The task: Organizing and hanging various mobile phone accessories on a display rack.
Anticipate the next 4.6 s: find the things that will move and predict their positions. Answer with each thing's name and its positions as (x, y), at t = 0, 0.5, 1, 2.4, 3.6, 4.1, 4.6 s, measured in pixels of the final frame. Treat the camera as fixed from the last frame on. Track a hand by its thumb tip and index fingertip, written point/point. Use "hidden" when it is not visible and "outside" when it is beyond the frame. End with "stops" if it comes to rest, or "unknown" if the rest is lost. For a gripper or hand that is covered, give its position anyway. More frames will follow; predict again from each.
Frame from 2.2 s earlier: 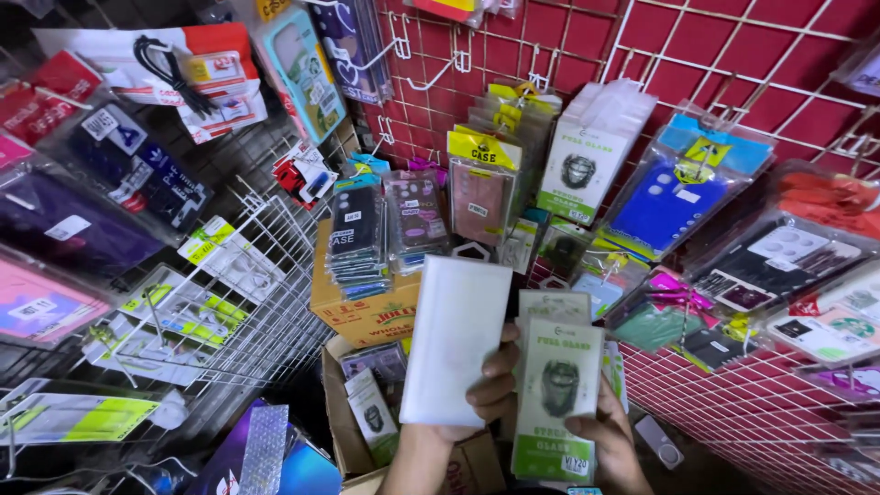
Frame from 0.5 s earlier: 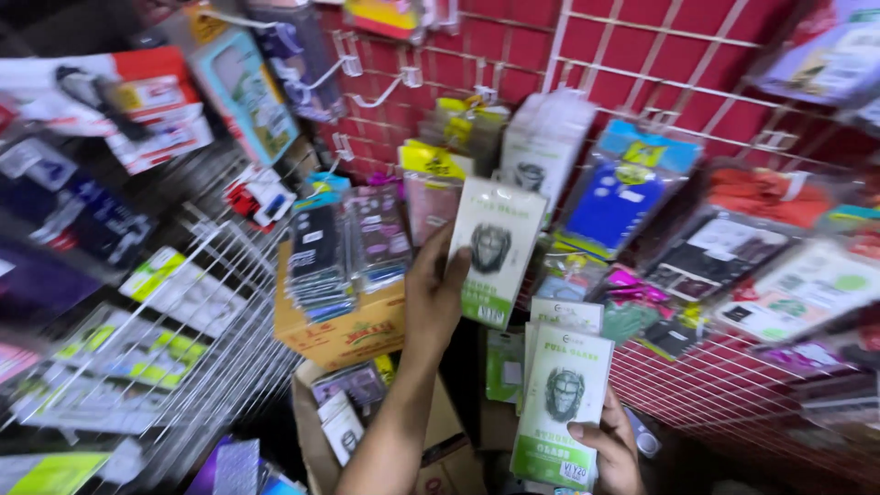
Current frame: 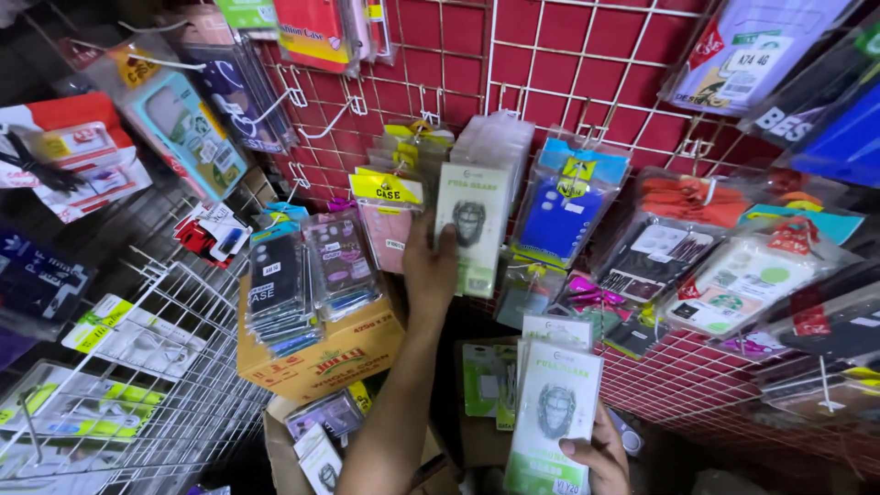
green-white screen protector pack: (470, 228) (476, 203) (476, 203) (476, 203) (476, 203) hidden hidden
green-white screen protector pack: (554, 417) (541, 412) (464, 411) (311, 434) (420, 376) (447, 236) (466, 223)
green-white screen protector pack: hidden hidden hidden (467, 414) (490, 417) (527, 418) (530, 407)
left hand: (452, 226)/(445, 206) (475, 311)/(468, 286) (442, 430)/(422, 401) (325, 406)/(369, 407) (393, 372)/(396, 364) (419, 219)/(424, 213) (440, 210)/(435, 208)
right hand: (567, 449)/(573, 383) (556, 443)/(560, 379) (499, 428)/(496, 370) (484, 412)/(485, 365) (501, 413)/(499, 374) (544, 417)/(546, 381) (548, 411)/(550, 378)

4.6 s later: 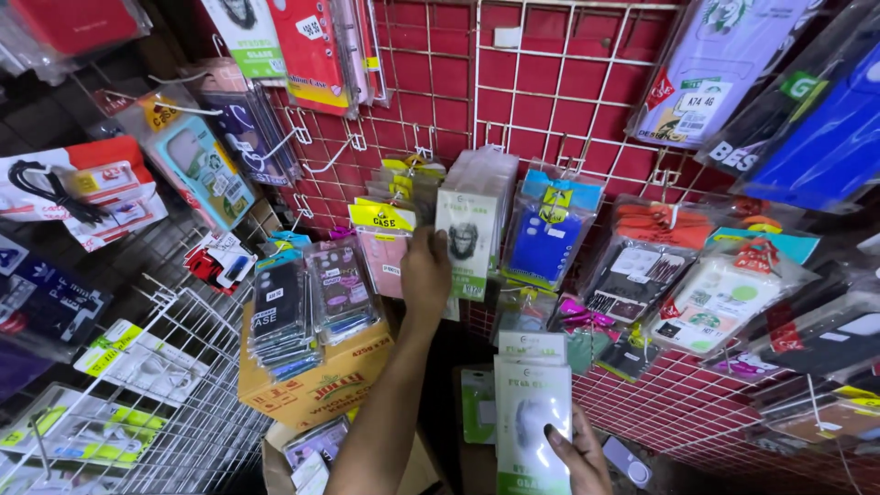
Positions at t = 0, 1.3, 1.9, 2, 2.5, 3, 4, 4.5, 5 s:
green-white screen protector pack: (533, 426) (437, 473) (411, 482) (373, 494) outside (417, 473) (451, 258) (461, 228) (468, 244)
green-white screen protector pack: hidden (483, 450) (469, 455) (469, 456) (473, 456) (478, 455) hidden hidden (506, 408)
green-white screen protector pack: hidden hidden (453, 372) (455, 372) (461, 371) (461, 374) hidden hidden (507, 355)
left hand: (441, 233)/(436, 232) (418, 476)/(405, 466) (394, 476)/(393, 460) (385, 473)/(399, 453) (375, 472)/(403, 459) (394, 476)/(396, 469) (424, 244)/(428, 230) (444, 233)/(436, 220) (474, 393)/(461, 373)
right hand: (550, 429)/(552, 396) (478, 455)/(475, 420) (485, 455)/(479, 424) (487, 453)/(481, 423) (491, 454)/(482, 429) (492, 457)/(483, 432) unknown

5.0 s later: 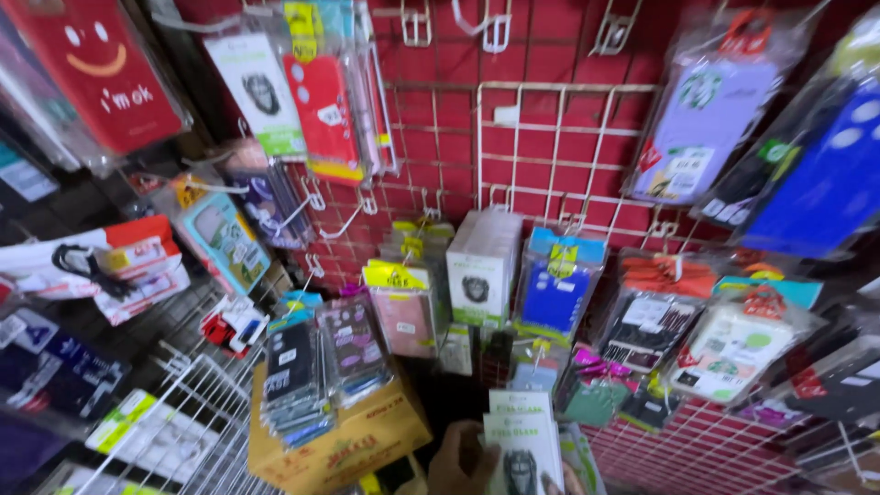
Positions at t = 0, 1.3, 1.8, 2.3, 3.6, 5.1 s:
green-white screen protector pack: (523, 461) outside outside outside (451, 335) (475, 299)
green-white screen protector pack: (520, 403) (483, 494) outside outside hidden (490, 485)
left hand: (489, 445)/(475, 424) outside outside outside (427, 325)/(429, 306) outside/(457, 474)
right hand: (552, 482)/(548, 460) outside outside outside unknown

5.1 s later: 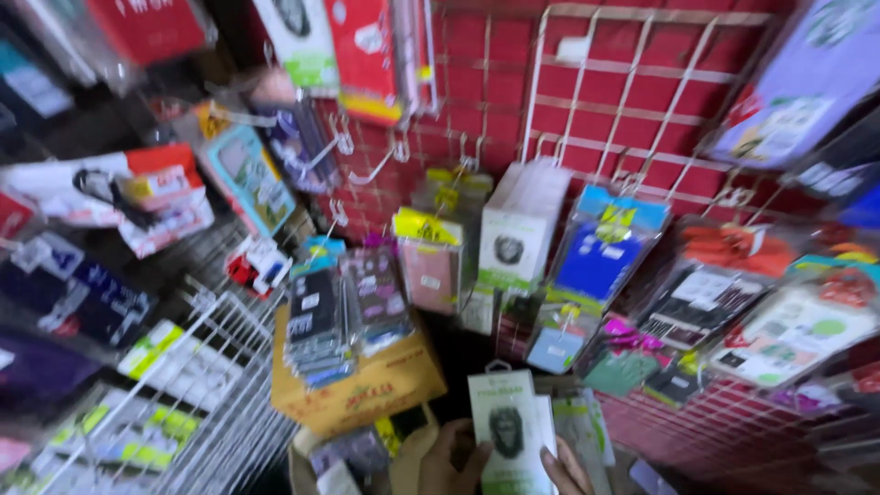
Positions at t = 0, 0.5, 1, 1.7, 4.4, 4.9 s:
green-white screen protector pack: (507, 437) (483, 491) outside outside (507, 268) (507, 268)
green-white screen protector pack: (545, 429) (508, 454) (497, 466) outside (521, 459) outside
left hand: (488, 446)/(476, 423) outside/(449, 480) outside/(442, 492) (423, 487)/(461, 480) (495, 453)/(482, 417) outside
right hand: (544, 457)/(536, 437) (520, 484)/(512, 458) outside/(503, 460) (528, 494)/(517, 463) unknown

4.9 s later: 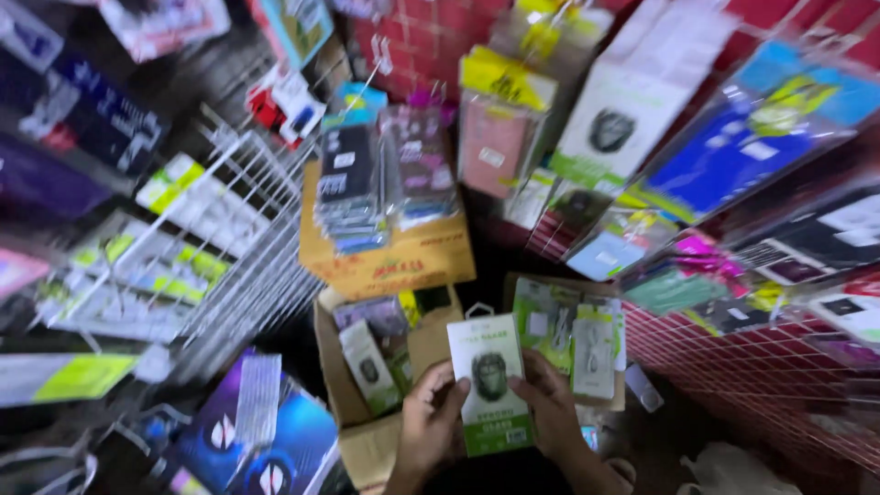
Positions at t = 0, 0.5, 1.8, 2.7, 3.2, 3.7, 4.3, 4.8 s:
green-white screen protector pack: (490, 384) (481, 389) (486, 343) (572, 147) (588, 154) stops
left hand: (466, 381)/(469, 365) (455, 386)/(460, 368) (462, 338)/(462, 327) (553, 121)/(555, 102) (559, 144)/(550, 114) (524, 233)/(534, 209) (378, 377)/(380, 363) (391, 379)/(354, 362)
right hand: (513, 381)/(508, 351) (508, 386)/(500, 357) (531, 373)/(519, 358) unknown

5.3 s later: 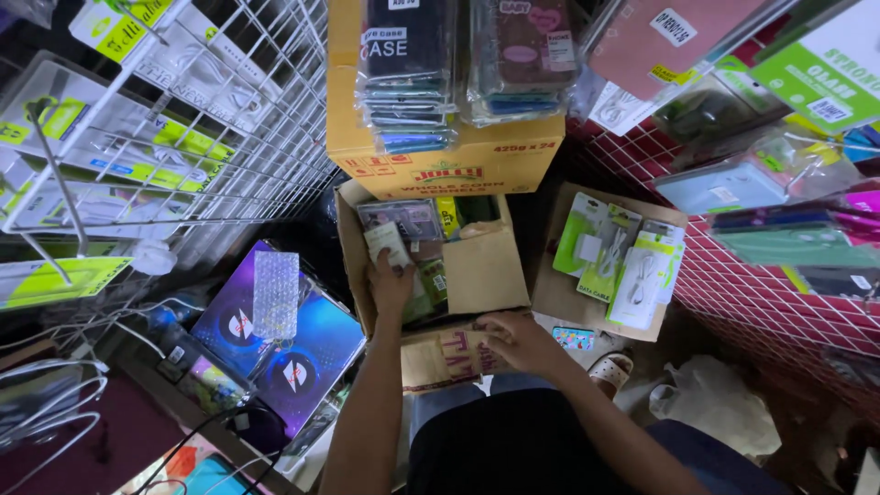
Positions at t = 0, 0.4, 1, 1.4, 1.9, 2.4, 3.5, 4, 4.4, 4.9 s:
green-white screen protector pack: (392, 257) (405, 270) (422, 298) (506, 304) (507, 312) (478, 327) outside outside outside outside
bunch of screen protector packs: hidden hidden hidden (543, 244) (552, 288) (567, 313) hidden hidden hidden (550, 315)
left hand: (412, 267)/(384, 249) (418, 267)/(363, 251) (418, 285)/(396, 266) (489, 302)/(477, 261) (475, 310)/(468, 283) (477, 284)/(527, 304) outside outside (698, 156)/(702, 119) (533, 313)/(532, 292)
right hand: (487, 341)/(480, 322) (485, 337)/(479, 318) (488, 305)/(481, 288) (539, 301)/(523, 285) (562, 313)/(551, 293) (594, 323)/(580, 299) unknown

